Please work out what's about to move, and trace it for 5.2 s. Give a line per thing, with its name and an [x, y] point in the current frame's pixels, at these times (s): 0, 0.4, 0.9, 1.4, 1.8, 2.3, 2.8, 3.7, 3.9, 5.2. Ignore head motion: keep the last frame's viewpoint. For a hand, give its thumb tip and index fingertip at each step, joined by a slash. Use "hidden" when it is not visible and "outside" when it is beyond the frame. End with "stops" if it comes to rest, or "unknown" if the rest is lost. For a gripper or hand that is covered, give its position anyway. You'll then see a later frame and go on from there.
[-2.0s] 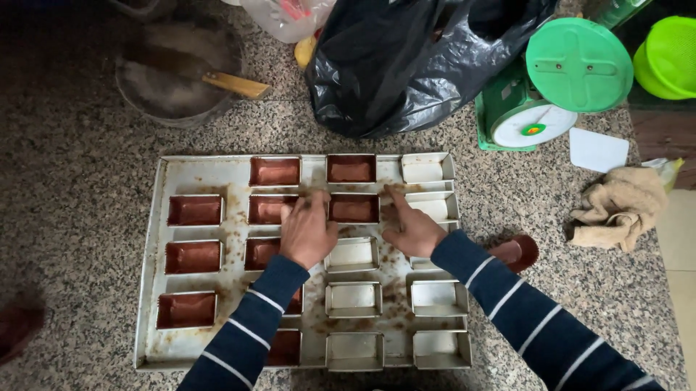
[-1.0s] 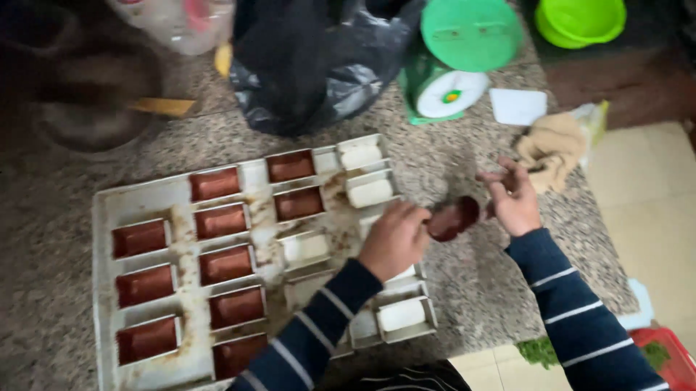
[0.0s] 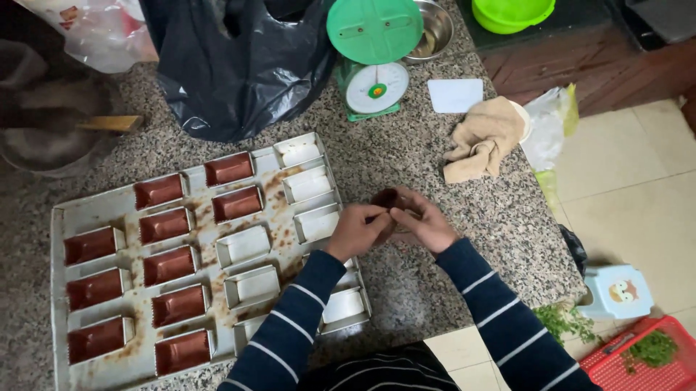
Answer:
brown paper liner: hidden [368, 200] [232, 216] [237, 243] [236, 245] [241, 243] [245, 243] [245, 241] [245, 241] [255, 241]
brown paper liner (stack): [388, 209] [386, 210] [391, 213] [369, 212] stops
left hand: [386, 215]/[391, 215] [369, 206]/[369, 204] [241, 226]/[245, 219] [247, 258]/[251, 252] [220, 270]/[227, 261] [214, 264]/[215, 267] [220, 258]/[217, 261] [230, 258]/[220, 260] [229, 257]/[217, 259] [239, 255]/[236, 262]
right hand: [386, 208]/[392, 189] [383, 202]/[387, 185] [405, 196]/[426, 173] [275, 243]/[262, 235] [276, 253]/[262, 246] [285, 259]/[271, 247] [290, 257]/[274, 247] [286, 254]/[275, 245] [287, 252]/[276, 243] [289, 263]/[279, 247]

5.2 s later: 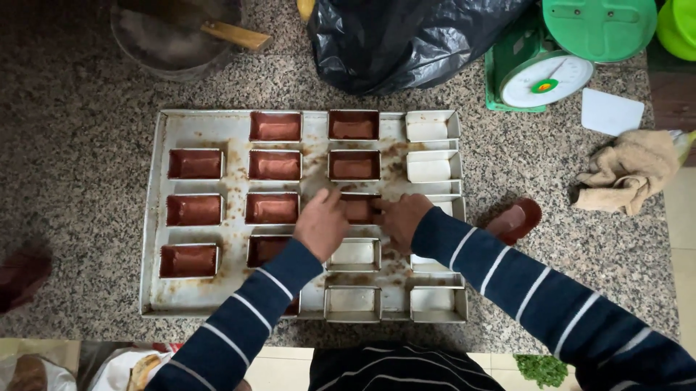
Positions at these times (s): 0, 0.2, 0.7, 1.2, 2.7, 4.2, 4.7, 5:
brown paper liner: hidden hidden hidden hidden hidden [417, 202] [354, 253] [357, 255]
left hand: [338, 218]/[331, 223] [335, 214]/[329, 218] [339, 216]/[337, 213] [341, 213]/[334, 214] [405, 201]/[419, 189] [416, 218]/[416, 213] [358, 275]/[364, 271] [346, 279]/[352, 265]
right hand: [391, 242]/[379, 221] [393, 240]/[379, 219] [398, 240]/[376, 216] [380, 229]/[366, 191] [514, 195]/[511, 182] [528, 224]/[536, 205] [435, 249]/[425, 231] [395, 275]/[382, 259]

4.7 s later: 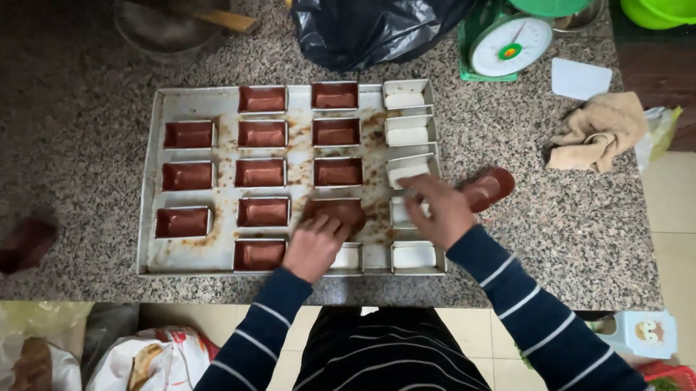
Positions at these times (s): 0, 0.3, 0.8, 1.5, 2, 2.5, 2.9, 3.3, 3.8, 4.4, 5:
left hand: [339, 234]/[345, 231] [327, 237]/[333, 224] [310, 231]/[313, 227] [305, 210]/[299, 219] [306, 211]/[299, 218] [314, 214]/[306, 221] [317, 215]/[309, 222] [320, 218]/[312, 222] [318, 217]/[312, 220] [321, 216]/[316, 218] [321, 216]/[318, 216]
right hand: [407, 200]/[398, 184] [371, 226]/[359, 214] [378, 232]/[359, 222] [377, 236]/[362, 224] [373, 236]/[358, 225] [370, 236]/[366, 227] [370, 237]/[369, 223] [372, 237]/[354, 220] [373, 234]/[363, 216] [376, 236]/[362, 219] [372, 234]/[357, 219]

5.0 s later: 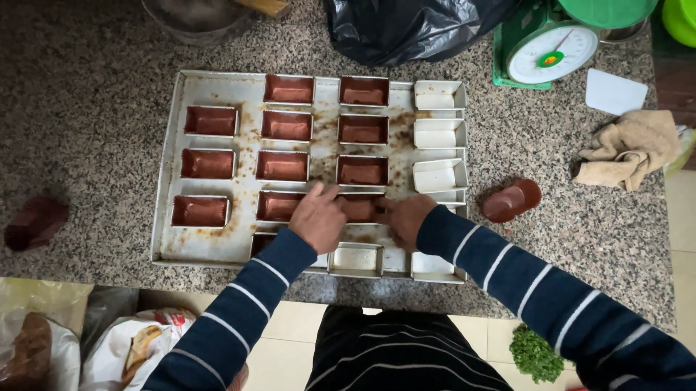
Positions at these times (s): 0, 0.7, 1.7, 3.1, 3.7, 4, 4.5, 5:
brown paper liner: hidden hidden hidden hidden [519, 202] [447, 186] [360, 257] [356, 261]
brown paper liner (stack): [510, 200] [510, 200] [510, 200] [522, 192] [537, 219] [499, 208] stops
left hand: [343, 214]/[339, 213] [344, 215]/[344, 213] [325, 214]/[333, 198] [528, 210]/[521, 206] [517, 210]/[513, 205] [439, 200]/[441, 196] [360, 277]/[366, 274] [359, 284]/[365, 275]
right hand: [392, 236]/[377, 218] [391, 247]/[378, 220] [394, 214]/[389, 190] [563, 226]/[562, 215] [547, 209]/[541, 191] [522, 210]/[532, 191] [447, 239]/[448, 220] [399, 281]/[385, 269]

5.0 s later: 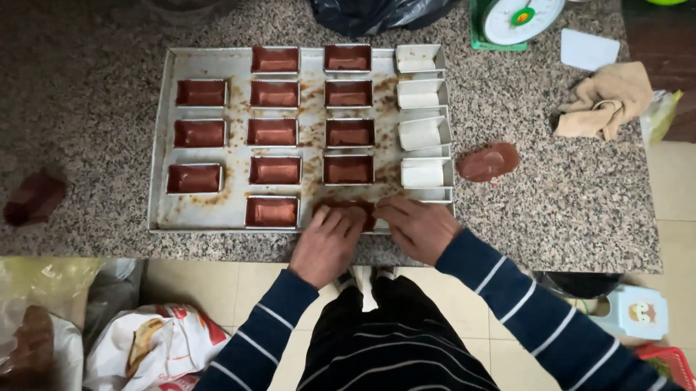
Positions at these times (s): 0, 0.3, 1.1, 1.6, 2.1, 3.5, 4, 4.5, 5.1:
left hand: [352, 239]/[357, 228] [316, 235]/[327, 228] [325, 220]/[322, 225] [328, 216]/[324, 221] [333, 217]/[328, 220] [338, 221]/[331, 223] [341, 225]/[334, 225] stops
right hand: [389, 228]/[376, 218] [376, 239]/[356, 225] [386, 245]/[370, 227] [386, 244]/[378, 229] [386, 243]/[366, 223] stops

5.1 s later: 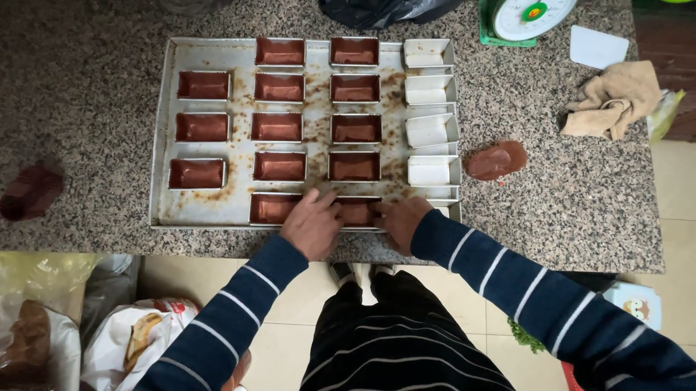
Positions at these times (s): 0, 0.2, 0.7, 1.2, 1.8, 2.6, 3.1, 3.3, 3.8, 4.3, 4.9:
brown paper liner (stack): [496, 160] [496, 160] [496, 160] [496, 160] [506, 159] [445, 27] [419, 57] [424, 47] [422, 59] stops
left hand: [348, 225]/[339, 223] [349, 225]/[340, 223] [349, 227]/[340, 224] [326, 217]/[332, 206] [499, 178]/[504, 166] [459, 39]/[460, 42] [428, 71]/[431, 66] [432, 69]/[433, 63] [400, 72]/[400, 68] [405, 69]/[402, 72] [408, 59]/[397, 65]
right hand: [387, 238]/[374, 221] [386, 240]/[374, 219] [376, 221]/[361, 192] [399, 204]/[386, 184] [589, 158]/[591, 161] [523, 59]/[513, 59] [480, 29]/[467, 26] [466, 41]/[451, 37] [463, 66]/[452, 63] [455, 68]/[443, 63] [459, 68]/[439, 64]

